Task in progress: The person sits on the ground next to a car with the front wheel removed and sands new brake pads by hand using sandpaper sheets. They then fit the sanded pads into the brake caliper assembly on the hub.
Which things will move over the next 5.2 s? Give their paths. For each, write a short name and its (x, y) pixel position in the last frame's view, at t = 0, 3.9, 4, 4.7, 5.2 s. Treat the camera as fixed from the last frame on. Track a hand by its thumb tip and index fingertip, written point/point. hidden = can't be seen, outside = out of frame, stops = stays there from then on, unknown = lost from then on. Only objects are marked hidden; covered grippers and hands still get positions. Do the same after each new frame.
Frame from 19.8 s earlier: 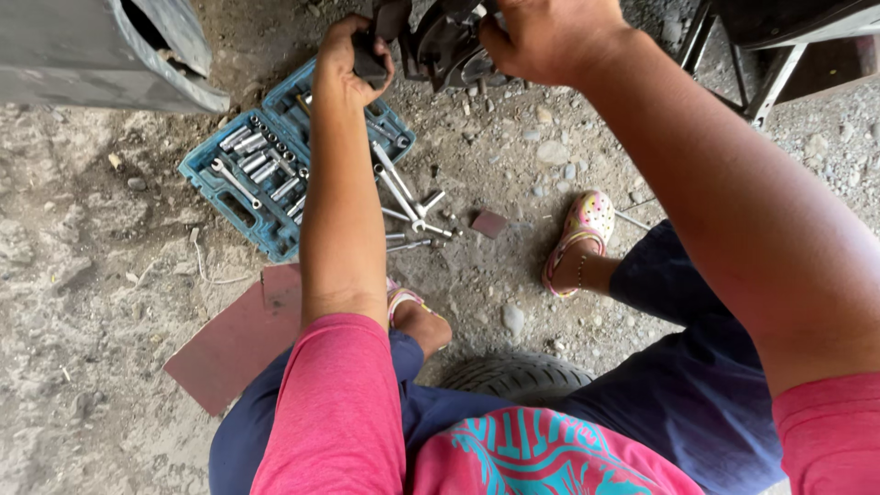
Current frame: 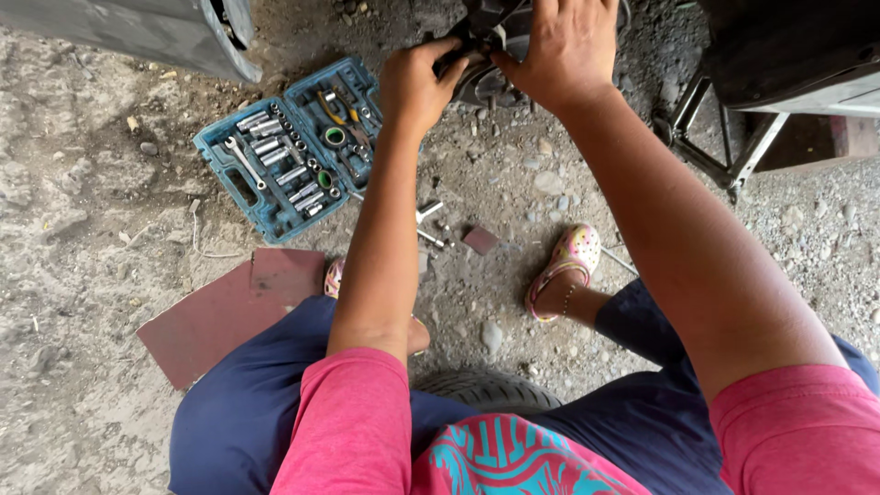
left hand: (466, 57)/(457, 35) (478, 59)/(454, 33) (475, 58)/(450, 27) (403, 65)/(398, 55) (454, 72)/(426, 35)

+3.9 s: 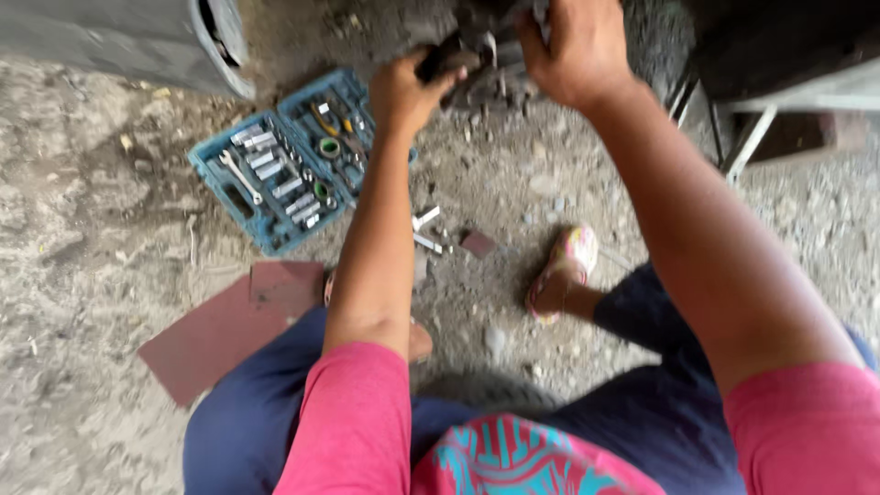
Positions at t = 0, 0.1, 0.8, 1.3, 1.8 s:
dark brake pad: (445, 59) (446, 62) (453, 72) stops
left hand: (470, 70)/(445, 45) (467, 69)/(441, 39) (396, 77)/(390, 68) (447, 82)/(418, 48) (462, 87)/(435, 67)

